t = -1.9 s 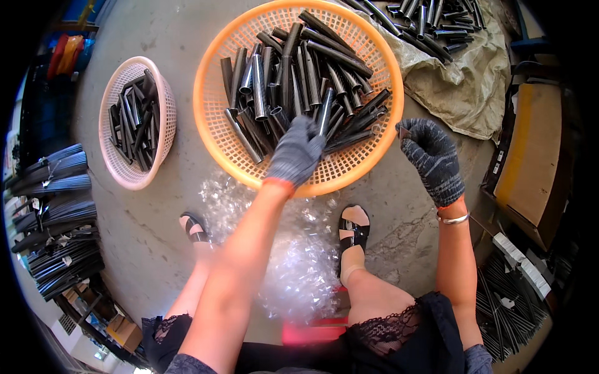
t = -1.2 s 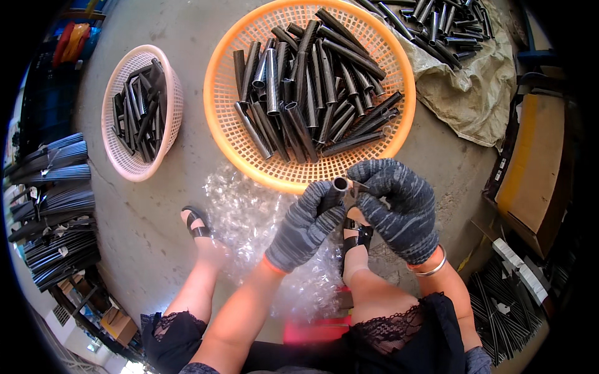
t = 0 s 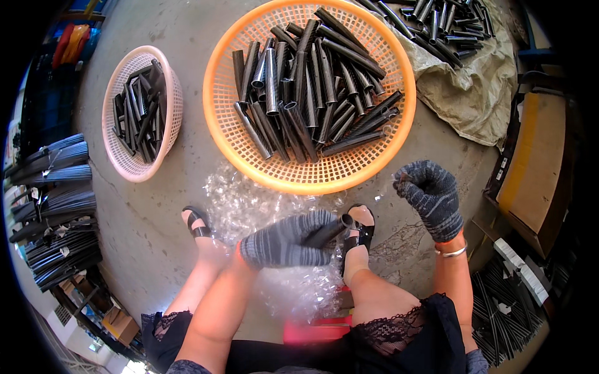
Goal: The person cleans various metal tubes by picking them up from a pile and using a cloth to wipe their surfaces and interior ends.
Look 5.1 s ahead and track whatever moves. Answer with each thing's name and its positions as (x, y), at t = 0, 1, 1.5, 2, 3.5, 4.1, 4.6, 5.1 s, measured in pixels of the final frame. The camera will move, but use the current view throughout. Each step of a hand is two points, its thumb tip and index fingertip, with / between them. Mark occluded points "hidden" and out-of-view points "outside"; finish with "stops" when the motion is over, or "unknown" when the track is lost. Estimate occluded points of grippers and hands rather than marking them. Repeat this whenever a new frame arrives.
dark metal tube: (328, 232) (409, 218) (412, 232) (411, 152) hidden hidden hidden hidden
dark metal tube: hidden hidden hidden hidden (313, 103) (333, 176) (349, 191) (332, 233)
small metal scraper blade: (399, 186) hidden hidden hidden (388, 153) (366, 157) (368, 180) (352, 203)
left hand: (328, 256)/(344, 218) (347, 117)/(354, 104) (340, 110)/(344, 99) (299, 75)/(309, 64) (302, 119)/(296, 104) (327, 203)/(320, 174) (327, 217)/(334, 191) (335, 253)/(348, 225)
right hand: (405, 187)/(405, 177) (426, 199)/(432, 197) (420, 207)/(425, 202) (419, 130)/(424, 120) (389, 162)/(393, 156) (366, 168)/(365, 154) (370, 186)/(368, 172) (365, 201)/(363, 189)

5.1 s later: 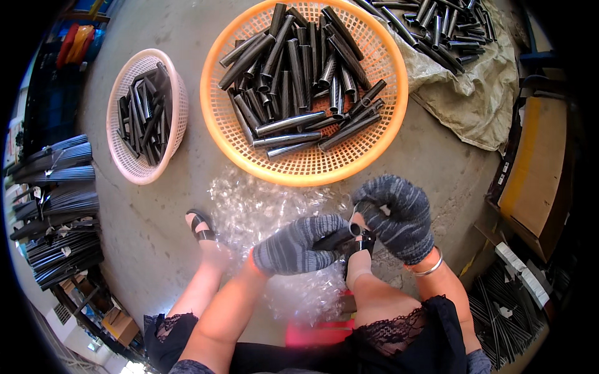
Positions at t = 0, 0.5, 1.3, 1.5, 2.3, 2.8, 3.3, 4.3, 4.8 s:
dark metal tube: (337, 237) (361, 144) (348, 122) (348, 122) (348, 122) hidden hidden hidden hidden
dark metal tube: (290, 122) (290, 122) (339, 170) (344, 188) (333, 181) (354, 137) (340, 130) stops
dark metal tube: (287, 139) (287, 139) (287, 139) (287, 139) (287, 139) (287, 139) (321, 146) (352, 235) (348, 143)
small metal scraper blade: (357, 208) (411, 167) (372, 172) (362, 186) (402, 167) (396, 175) (377, 177) (367, 198) (390, 178)
left hand: (339, 257)/(352, 229) (348, 168)/(347, 134) (330, 183)/(340, 164) (342, 204)/(346, 183) (332, 198)/(338, 167) (342, 153)/(346, 133) (306, 154)/(312, 136) (352, 254)/(363, 222) (348, 172)/(352, 146)
right hand: (369, 206)/(368, 195) (413, 171)/(413, 163) (380, 185)/(382, 175) (367, 200)/(368, 188) (402, 173)/(406, 165) (395, 184)/(397, 175) (380, 189)/(380, 177) (379, 195)/(381, 186) (393, 186)/(394, 176)

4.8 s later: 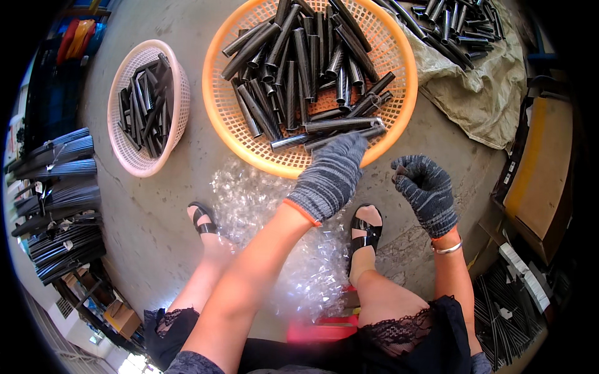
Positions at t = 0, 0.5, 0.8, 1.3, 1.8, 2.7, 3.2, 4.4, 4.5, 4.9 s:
dark metal tube: (292, 141) (298, 137) (322, 178) (352, 199) (362, 206) (325, 181) (360, 197) (359, 219) (356, 222) (353, 223)
small metal scraper blade: (397, 174) (392, 177) (378, 174) (378, 187) (379, 192) (406, 167) (380, 196) (372, 202) (373, 201) (376, 215)
left hand: (354, 166)/(359, 139) (284, 151)/(284, 138) (301, 203)/(303, 177) (353, 226)/(349, 193) (360, 233)/(354, 198) (336, 205)/(343, 180) (359, 222)/(359, 192) (360, 240)/(364, 214) (356, 245)/(361, 219) (348, 241)/(350, 212)
right hand: (400, 182)/(401, 172) (397, 185)/(397, 172) (382, 186)/(382, 171) (377, 198)/(379, 184) (383, 200)/(381, 186) (407, 181)/(409, 172) (380, 210)/(385, 199) (379, 209)/(380, 196) (381, 210)/(382, 196) (374, 226)/(371, 208)

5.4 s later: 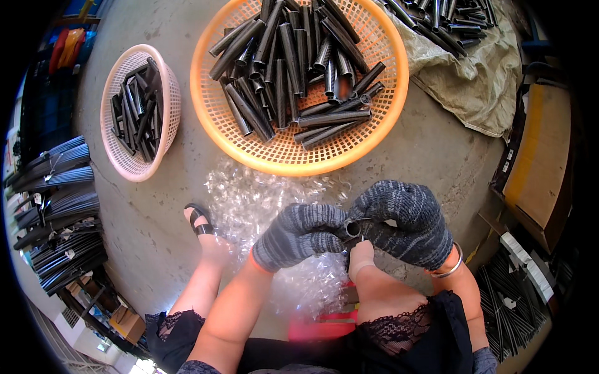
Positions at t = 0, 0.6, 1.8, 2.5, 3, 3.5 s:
dark metal tube: (344, 229) (334, 240) (338, 206) (349, 222) (343, 216) (344, 213)
small metal scraper blade: (362, 222) (372, 179) (357, 200) (369, 187) (367, 208) (362, 206)
left hand: (340, 246)/(347, 223) (337, 256)/(353, 237) (345, 219)/(339, 202) (359, 240)/(358, 216) (354, 234)/(350, 214) (350, 238)/(352, 206)
right hand: (363, 228)/(359, 212) (379, 189)/(380, 178) (356, 214)/(354, 197) (372, 200)/(375, 186) (363, 220)/(364, 201) (363, 213)/(364, 195)

